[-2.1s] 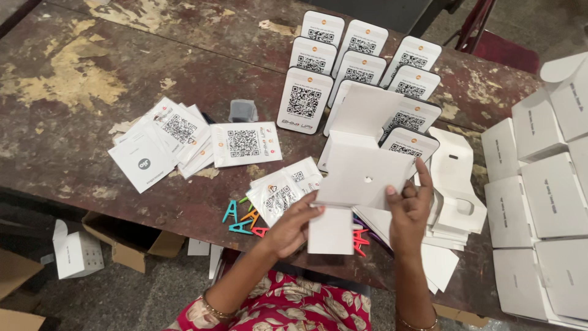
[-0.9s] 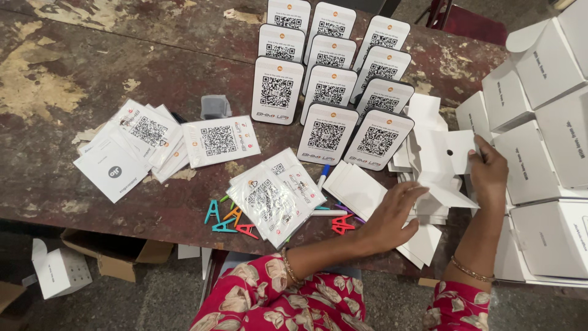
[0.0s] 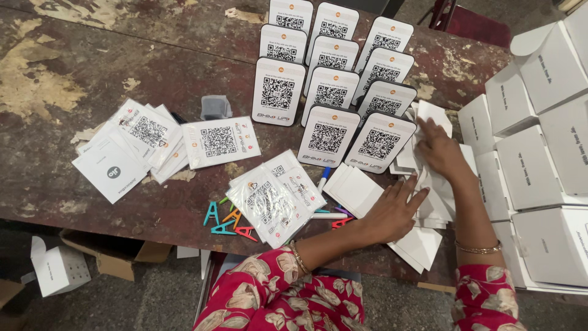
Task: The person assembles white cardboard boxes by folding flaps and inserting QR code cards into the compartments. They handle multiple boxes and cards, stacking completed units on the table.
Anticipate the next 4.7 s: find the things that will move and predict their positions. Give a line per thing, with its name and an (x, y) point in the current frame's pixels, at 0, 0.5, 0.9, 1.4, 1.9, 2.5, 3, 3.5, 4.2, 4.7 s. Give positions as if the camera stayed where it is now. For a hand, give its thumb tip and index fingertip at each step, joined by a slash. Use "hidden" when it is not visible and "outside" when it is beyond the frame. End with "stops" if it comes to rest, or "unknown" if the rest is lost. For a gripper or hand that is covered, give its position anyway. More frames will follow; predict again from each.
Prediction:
white die-cut cardboard insert with a round hole: (443, 170) (436, 166) (431, 167) (431, 166) (434, 165) (440, 163) (438, 168) (428, 160) stops
QR code card in a clear sleeve: (267, 202) (267, 202) (267, 202) (267, 202) (267, 202) (267, 202) (267, 202) (257, 203) (220, 199) (205, 204)
QR code card in a clear sleeve: (293, 182) (293, 182) (293, 182) (293, 182) (293, 182) (293, 182) (293, 182) (289, 185) (267, 197) (252, 207)
left hand: (410, 218)/(426, 186) (407, 220)/(412, 204) (403, 223)/(411, 198) (401, 219)/(412, 200) (401, 235)/(413, 208) (401, 237)/(412, 208) (382, 236)/(391, 202) (304, 212)/(294, 175) (257, 194)/(254, 173) (224, 151)/(211, 126)
right hand: (421, 141)/(421, 116) (426, 124)/(426, 111) (405, 138)/(418, 117) (401, 146)/(412, 121) (407, 140)/(409, 122) (409, 137)/(412, 124) (407, 146)/(413, 126) (419, 156)/(429, 140) (283, 208)/(281, 183) (273, 200)/(271, 176)

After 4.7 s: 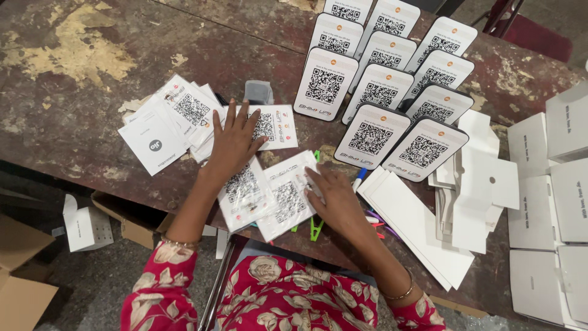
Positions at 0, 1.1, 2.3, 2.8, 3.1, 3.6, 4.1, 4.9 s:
QR code card in a clear sleeve: (288, 198) (280, 206) stops
QR code card in a clear sleeve: (261, 127) (259, 156) (264, 156) stops
long white cardboard strip: (417, 226) (417, 226) (417, 226) (417, 226) (417, 226) (415, 222) (410, 220) (351, 197)
small grey wrapped charger: (258, 92) (258, 92) (238, 108) stops
left hand: (266, 138)/(257, 111) (231, 126)/(228, 111) (260, 135)/(257, 129) (264, 137)/(258, 133) (264, 140)/(258, 136) (290, 154)/(287, 139) (303, 162)/(304, 151) (297, 167)/(318, 147)
right hand: (308, 194)/(309, 170) (258, 142)/(258, 118) (289, 140)/(277, 132) (299, 153)/(291, 138) (326, 165)/(323, 156) (380, 221)/(405, 175) (376, 219)/(398, 176) (314, 217)/(315, 170)

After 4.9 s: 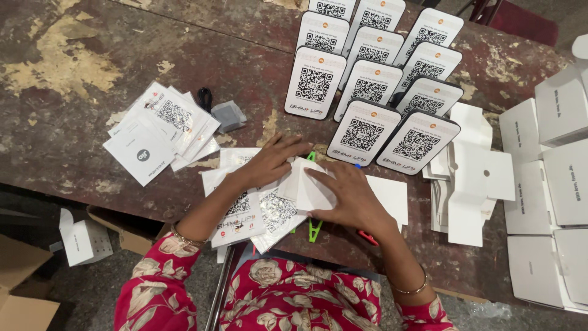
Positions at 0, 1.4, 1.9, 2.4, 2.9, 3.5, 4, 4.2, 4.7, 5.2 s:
long white cardboard strip: (345, 195) (266, 125) (250, 123) (270, 125) (274, 125) (275, 126) (275, 131) (274, 132) (268, 131) (266, 132)
small grey wrapped charger: (228, 116) hidden hidden (205, 96) stops
left hand: (289, 167)/(310, 146) (210, 104)/(226, 100) (177, 88)/(205, 89) (224, 111)/(217, 90) (230, 117)/(229, 102) (237, 122)/(230, 104) (227, 116)/(224, 118) (225, 116)/(222, 117) (220, 114)/(215, 113) (233, 115)/(234, 110)
right hand: (309, 217)/(307, 169) (250, 158)/(239, 99) (237, 156)/(215, 105) (254, 151)/(246, 110) (271, 158)/(259, 145) (264, 157)/(258, 146) (266, 153)/(273, 132) (259, 161)/(272, 135) (250, 165)/(263, 134) (273, 162)/(272, 140)

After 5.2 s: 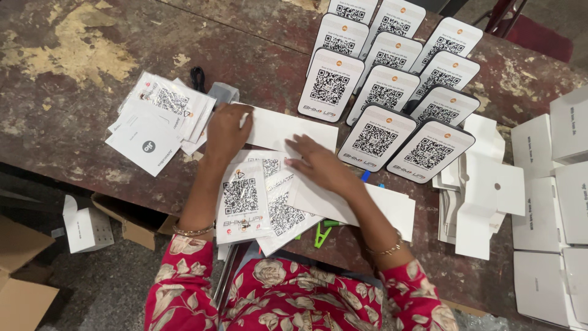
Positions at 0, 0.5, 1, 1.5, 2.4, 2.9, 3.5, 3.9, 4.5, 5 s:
long white cardboard strip: (345, 200) (346, 198) (344, 193) (338, 191) (278, 125) (268, 121) (281, 127) (279, 130) (283, 132) (283, 132)
left hand: (250, 114)/(252, 109) (296, 157)/(302, 143) (298, 176)/(307, 161) (296, 165)/(300, 153) (212, 89)/(216, 86) (206, 83)/(208, 80) (231, 96)/(231, 93) (224, 98)/(223, 95) (249, 143)/(241, 96) (244, 148)/(242, 102)
right hand: (287, 163)/(287, 141) (322, 211)/(325, 160) (316, 186)/(319, 162) (336, 178)/(338, 163) (315, 166)/(330, 117) (305, 163)/(313, 119) (314, 150)/(311, 132) (312, 151)/(309, 137) (297, 153)/(308, 132) (296, 151)/(311, 129)

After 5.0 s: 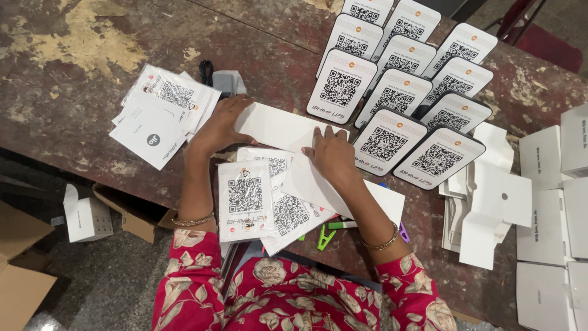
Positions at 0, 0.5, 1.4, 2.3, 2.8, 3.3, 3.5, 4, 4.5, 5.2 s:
long white cardboard strip: (339, 191) (338, 191) (339, 188) (299, 138) (272, 119) (279, 122) (279, 124) stops
left hand: (251, 146)/(251, 100) (255, 138)/(255, 100) (286, 159)/(301, 134) (247, 103)/(254, 97) (213, 85)/(222, 82) (234, 100)/(232, 94) (238, 105)/(235, 99) (256, 125)/(241, 101) (256, 139)/(243, 103) (251, 144)/(243, 103)
right hand: (304, 150)/(319, 129) (312, 166)/(312, 148) (312, 160)/(308, 140) (317, 170)/(335, 115) (298, 166)/(308, 114) (314, 163)/(316, 116) (314, 163)/(315, 118) (313, 162)/(316, 120) (313, 161)/(314, 124) (317, 162)/(313, 125)

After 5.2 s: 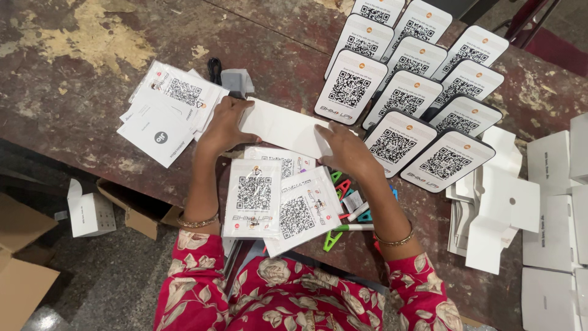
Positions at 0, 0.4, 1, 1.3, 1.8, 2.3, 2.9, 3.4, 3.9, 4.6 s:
QR code card in a clear sleeve: (254, 195) (254, 195) (254, 195) (254, 195) (254, 195) (254, 195) (254, 195) (273, 168) (283, 134) (296, 126)
long white cardboard strip: (290, 129) (294, 129) (295, 127) (297, 128) (298, 128) (311, 125) (332, 132) (332, 132) (332, 132) hidden
left hand: (257, 145)/(250, 103) (250, 142)/(250, 105) (253, 138)/(253, 106) (253, 136)/(254, 105) (256, 136)/(255, 106) (259, 133)/(256, 103) (262, 128)/(259, 105) (269, 146)/(279, 118) (264, 124)/(266, 94) (261, 117)/(258, 91)
right hand: (323, 164)/(320, 126) (325, 162)/(315, 127) (326, 159)/(314, 131) (327, 158)/(315, 132) (328, 158)/(316, 134) (300, 159)/(296, 137) (279, 169)/(273, 155) (304, 139)/(297, 134) (326, 123)/(322, 114) (329, 127)/(337, 107)

